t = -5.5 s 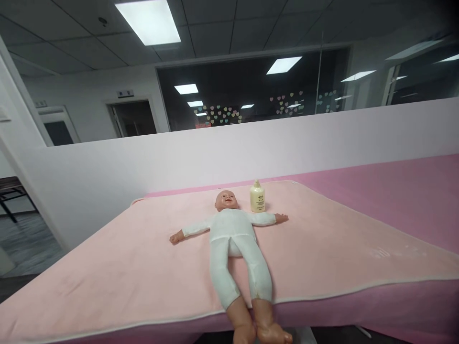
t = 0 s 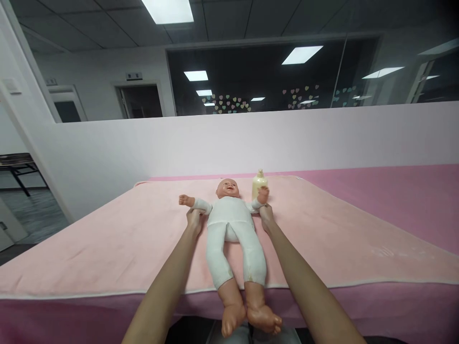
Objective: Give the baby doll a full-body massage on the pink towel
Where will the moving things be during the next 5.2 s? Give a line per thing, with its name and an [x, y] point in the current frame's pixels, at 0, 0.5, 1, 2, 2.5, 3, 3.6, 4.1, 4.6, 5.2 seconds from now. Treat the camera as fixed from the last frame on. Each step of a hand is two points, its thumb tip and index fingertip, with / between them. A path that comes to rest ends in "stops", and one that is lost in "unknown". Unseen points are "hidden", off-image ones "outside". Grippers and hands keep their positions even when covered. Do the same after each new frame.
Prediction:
left hand: [204, 213]/[202, 208] [181, 212]/[168, 206] [215, 290]/[217, 268] [209, 239]/[202, 222] [212, 275]/[204, 247] [213, 230]/[200, 211] [216, 240]/[218, 239] [228, 253]/[225, 236] [215, 235]/[214, 224] [220, 226]/[216, 213]
right hand: [257, 205]/[254, 200] [266, 203]/[265, 201] [251, 209]/[242, 199] [252, 203]/[253, 197] [258, 201]/[265, 199] [251, 205]/[249, 197] [252, 208]/[246, 197] [250, 208]/[246, 197] [244, 209]/[242, 201] [251, 206]/[250, 201]

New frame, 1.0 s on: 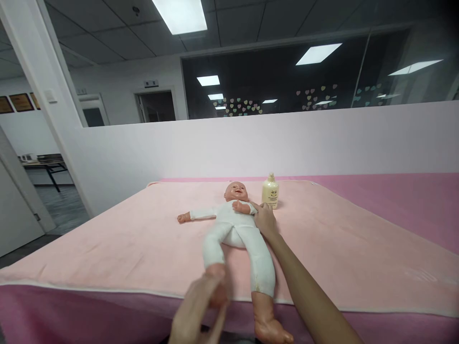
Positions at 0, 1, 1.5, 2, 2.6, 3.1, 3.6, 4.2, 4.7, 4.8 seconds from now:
left hand: [220, 298]/[223, 275] [216, 243]/[209, 225] [218, 283]/[210, 253] [220, 233]/[208, 213] [224, 244]/[226, 243] [235, 260]/[232, 242] [222, 239]/[221, 228] [228, 230]/[224, 216] [220, 251]/[208, 221] [221, 229]/[215, 210]
right hand: [261, 213]/[252, 202] [263, 207]/[263, 200] [269, 205]/[277, 204] [261, 209]/[259, 201] [262, 213]/[255, 200] [260, 212]/[256, 200] [254, 213]/[251, 204] [262, 210]/[260, 204] unknown

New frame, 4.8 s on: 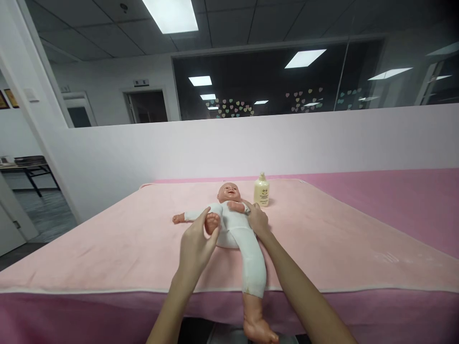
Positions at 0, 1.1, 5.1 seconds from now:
left hand: [215, 226]/[209, 208] [212, 238]/[206, 222] [209, 213]/[217, 200]
right hand: [252, 210]/[248, 200] [254, 211]/[249, 203] [250, 315]/[268, 292]

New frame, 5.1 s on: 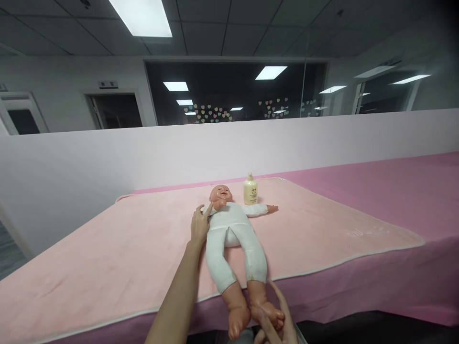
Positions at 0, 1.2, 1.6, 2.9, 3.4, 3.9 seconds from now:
left hand: [204, 217]/[212, 204] [200, 214]/[193, 202] [212, 213]/[210, 202] [208, 217]/[211, 204] [202, 213]/[196, 203] unknown
right hand: [264, 307]/[273, 283] [271, 220]/[274, 219] [271, 256]/[275, 258] [243, 207]/[244, 209] [260, 223]/[261, 226] [259, 233]/[260, 235]

